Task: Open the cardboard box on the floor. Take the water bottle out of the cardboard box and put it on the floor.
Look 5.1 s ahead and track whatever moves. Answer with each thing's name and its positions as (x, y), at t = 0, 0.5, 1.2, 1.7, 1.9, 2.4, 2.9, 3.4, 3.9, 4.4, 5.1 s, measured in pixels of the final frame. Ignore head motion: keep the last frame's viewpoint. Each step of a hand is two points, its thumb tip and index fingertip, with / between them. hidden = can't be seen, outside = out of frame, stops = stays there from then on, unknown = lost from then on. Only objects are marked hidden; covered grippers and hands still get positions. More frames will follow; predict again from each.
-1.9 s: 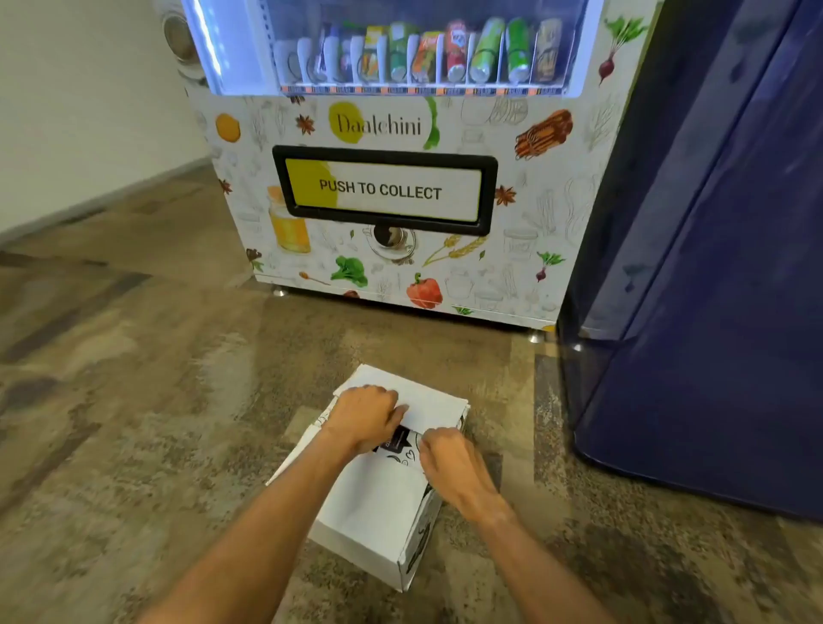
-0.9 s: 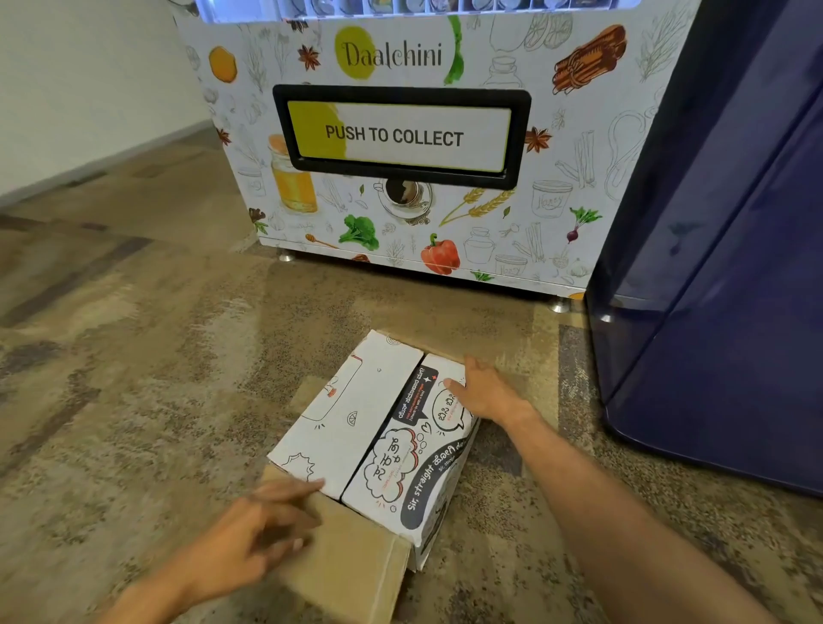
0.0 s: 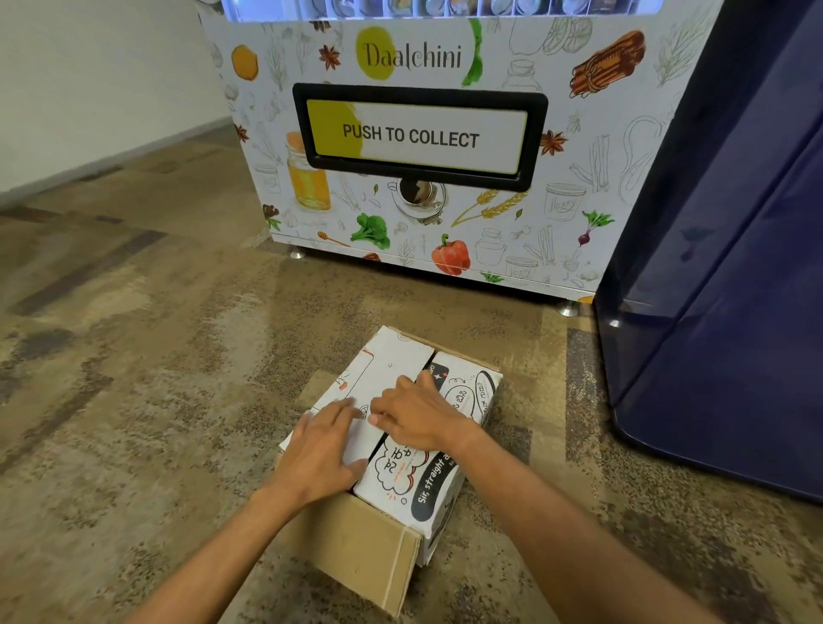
teal-capped water bottle: hidden (330, 446) (330, 446) (330, 446) (330, 446) (330, 446) (326, 455) (433, 345) (521, 414) (503, 437) (501, 422)
teal-capped water bottle: hidden (362, 449) (362, 449) (362, 449) (362, 449) (362, 449) (359, 456) (471, 342) (551, 416) (537, 440) (536, 432)
left hand: (366, 462)/(361, 410) (321, 391)/(324, 361) (317, 413)/(313, 424) (298, 426)/(298, 439) (302, 422)/(299, 432) (323, 431)/(333, 407) (324, 424)/(326, 417) (427, 308)/(446, 289) (522, 377)/(521, 365) (507, 408)/(509, 398) (407, 457)/(402, 429)
right hand: (372, 413)/(386, 422) (456, 366)/(463, 389) (450, 441)/(474, 429) (440, 417)/(454, 401) (443, 416)/(461, 410) (351, 440)/(345, 409) (342, 434)/(347, 410) (462, 310)/(480, 301) (547, 399)/(558, 380) (530, 423)/(539, 406) (425, 464)/(415, 428)

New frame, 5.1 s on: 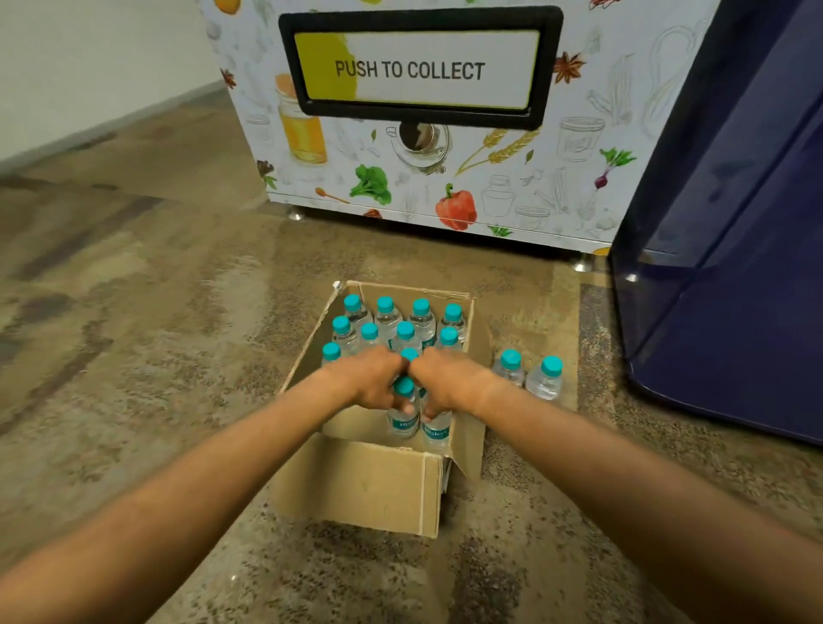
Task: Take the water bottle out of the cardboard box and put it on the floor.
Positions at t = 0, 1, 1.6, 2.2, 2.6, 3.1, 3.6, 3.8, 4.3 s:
teal-capped water bottle: (404, 410) (512, 362) (517, 425) (498, 415) stops
teal-capped water bottle: (437, 418) (563, 381) (558, 437) (536, 432) stops
teal-capped water bottle: (411, 371) (411, 371) (411, 371) (412, 381) (410, 387) (417, 349) (498, 462) (493, 463) (487, 454)
teal-capped water bottle: (441, 374) (441, 374) (441, 374) (443, 385) (440, 390) (470, 331) (537, 467) (528, 474) (529, 470)
left hand: (408, 409)/(403, 381) (531, 333)/(504, 312) (517, 409)/(505, 385) (403, 372)/(410, 346) (411, 371)/(410, 354) (443, 335)/(425, 313) (520, 443)/(509, 422) (514, 446)/(509, 420) (406, 369)/(407, 348)
right hand: (426, 415)/(416, 380) (536, 366)/(561, 340) (538, 427)/(550, 413) (441, 376)/(443, 349) (439, 362)/(441, 357) (473, 316)/(494, 302) (542, 458)/(563, 450) (536, 466)/(549, 456) (465, 411)/(486, 383)

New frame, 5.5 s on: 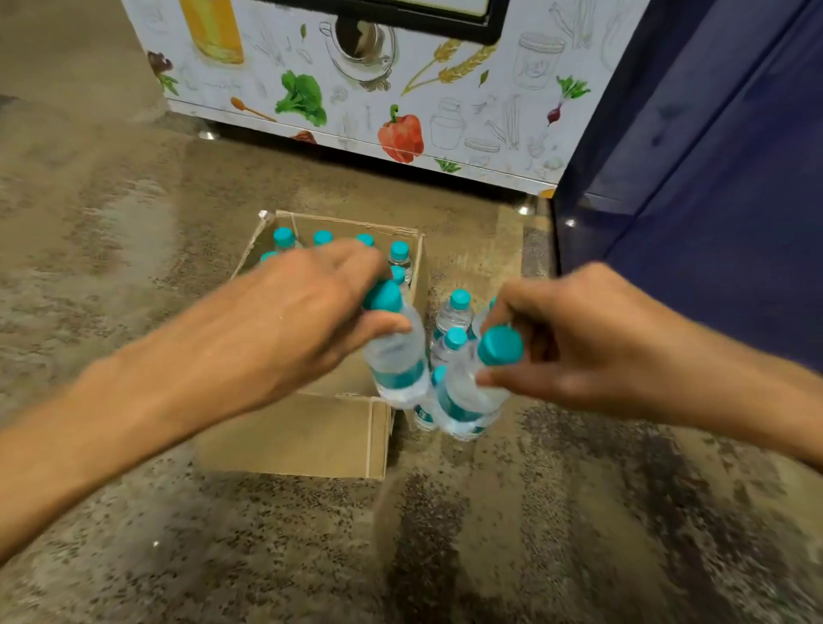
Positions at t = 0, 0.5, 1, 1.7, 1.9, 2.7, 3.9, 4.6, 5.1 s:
teal-capped water bottle: (396, 347) (427, 445) stops
teal-capped water bottle: (473, 386) (468, 453) stops
teal-capped water bottle: (282, 276) (282, 276) (282, 276) (280, 300) (280, 300) (371, 270) (420, 494) (414, 485) (414, 485)
teal-capped water bottle: (318, 283) (318, 283) (318, 283) (311, 299) (310, 303) (442, 249) (461, 503) stops
teal-capped water bottle: (350, 298) (350, 298) (350, 298) (350, 298) (350, 298) (350, 298) (350, 298) (349, 298) (358, 246)
teal-capped water bottle: (393, 295) (393, 295) (393, 295) (393, 295) (393, 295) (393, 295) (393, 295) (390, 308) (409, 261)
left hand: (420, 332)/(386, 303) (438, 425)/(435, 412) (413, 375)/(410, 376) (273, 269)/(289, 251) (273, 270)/(282, 257) (391, 234)/(369, 209) (426, 490)/(439, 473) (356, 285)/(349, 265) (388, 216)/(368, 194)
right hand: (478, 395)/(497, 358) (471, 454)/(481, 426) (455, 434)/(469, 389) (304, 281)/(297, 251) (298, 279)/(291, 261) (432, 203)/(447, 170) (458, 520)/(455, 480) (392, 279)/(391, 267) (399, 232)/(426, 219)

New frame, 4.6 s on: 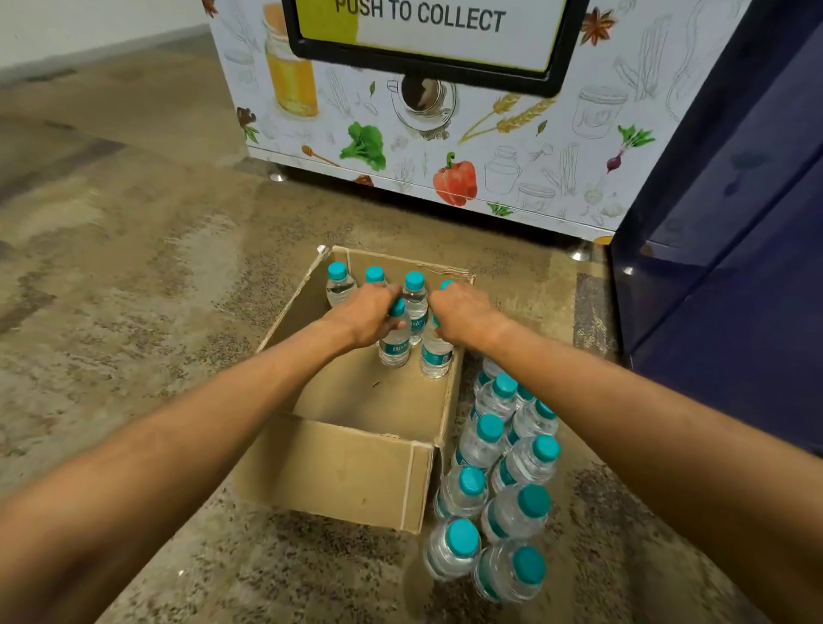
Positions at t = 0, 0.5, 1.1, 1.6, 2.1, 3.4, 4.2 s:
teal-capped water bottle: (395, 335) (412, 283) (635, 402) (579, 488) (579, 498) (577, 489) (577, 489)
teal-capped water bottle: (436, 347) (464, 300) (676, 398) (592, 417) (584, 415) (577, 423) (577, 423)
teal-capped water bottle: (414, 302) (414, 302) (414, 302) (414, 302) (414, 302) (403, 307) outside
teal-capped water bottle: (448, 303) (448, 303) (448, 303) (448, 303) (448, 303) (441, 305) (647, 521)
left hand: (404, 322)/(397, 302) (446, 254)/(426, 232) (690, 390)/(661, 356) (619, 477)/(605, 444) (617, 497)/(604, 455) (414, 288)/(410, 268) outside/(709, 613)
right hand: (440, 318)/(440, 306) (456, 270)/(485, 259) (671, 375)/(695, 362) (595, 417)/(604, 413) (591, 428)/(584, 387) (433, 279)/(452, 269) (674, 549)/(663, 516)

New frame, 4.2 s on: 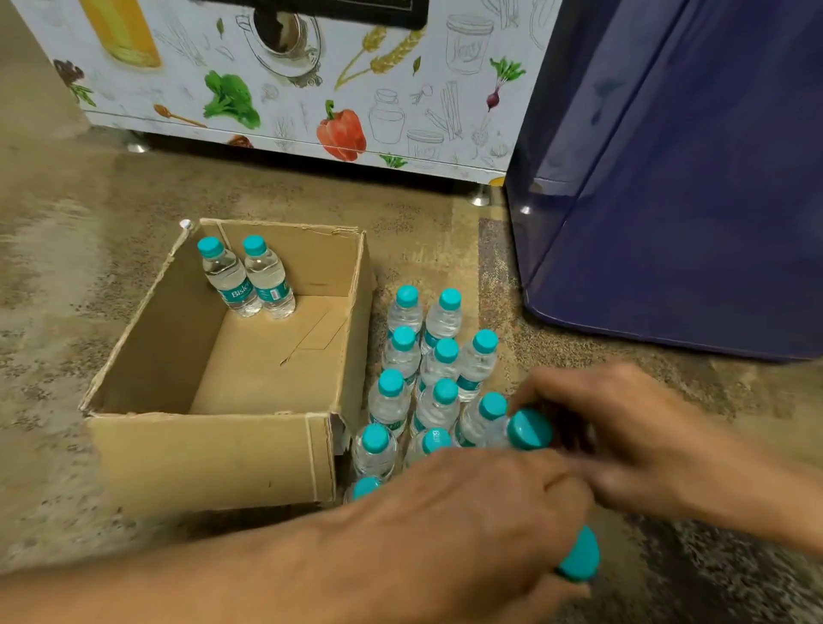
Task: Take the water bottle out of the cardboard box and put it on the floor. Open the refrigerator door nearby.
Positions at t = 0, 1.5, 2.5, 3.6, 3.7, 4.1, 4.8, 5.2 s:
teal-capped water bottle: (566, 560) hidden (482, 527) (482, 527) (482, 527) (482, 527) (482, 527) hidden
teal-capped water bottle: (517, 439) hidden (483, 465) stops
teal-capped water bottle: (229, 277) (223, 281) (456, 346) hidden hidden (535, 490) stops
teal-capped water bottle: (269, 277) (259, 284) (497, 229) (528, 400) (531, 399) (535, 413) (654, 344) (654, 344)
left hand: (581, 568)/(561, 508) (218, 251)/(217, 236) (525, 306)/(468, 276) (571, 516)/(552, 483) (561, 506)/(548, 483) (579, 401)/(546, 370) (609, 99)/(515, 40) unknown
right hand: (533, 459)/(526, 432) (233, 251)/(236, 234) (487, 223)/(507, 185) (535, 404)/(533, 389) (536, 405)/(534, 388) (551, 410)/(546, 383) (675, 134)/(710, 93) unknown

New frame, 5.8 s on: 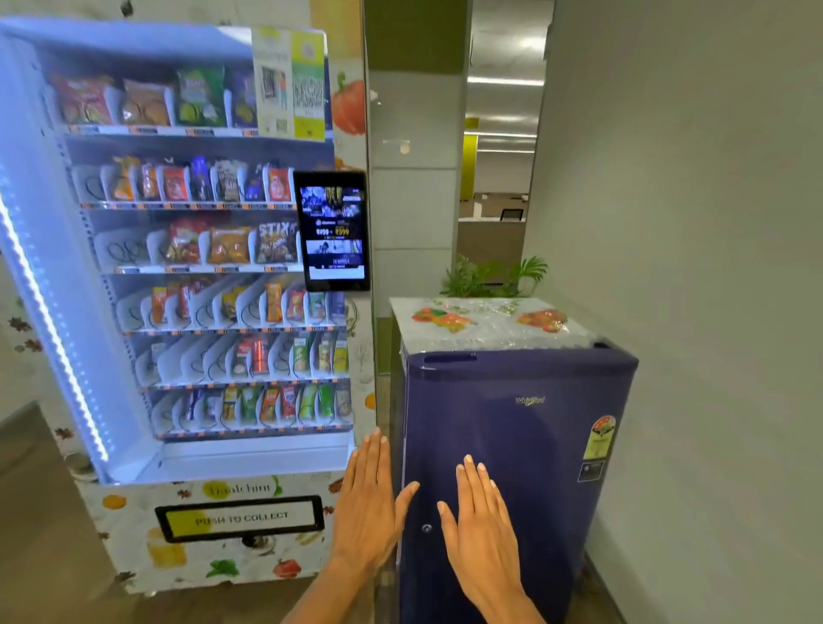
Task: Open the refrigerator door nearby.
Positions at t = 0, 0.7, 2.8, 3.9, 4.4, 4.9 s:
dark blue refrigerator door: (514, 489) (514, 489) (648, 476) (743, 535) (750, 528) (762, 525)
left hand: (415, 478)/(382, 437) (411, 381)/(394, 350) (461, 355)/(444, 333) unknown
right hand: (450, 494)/(466, 479) (437, 363)/(449, 343) (673, 529)/(701, 509) outside outside outside

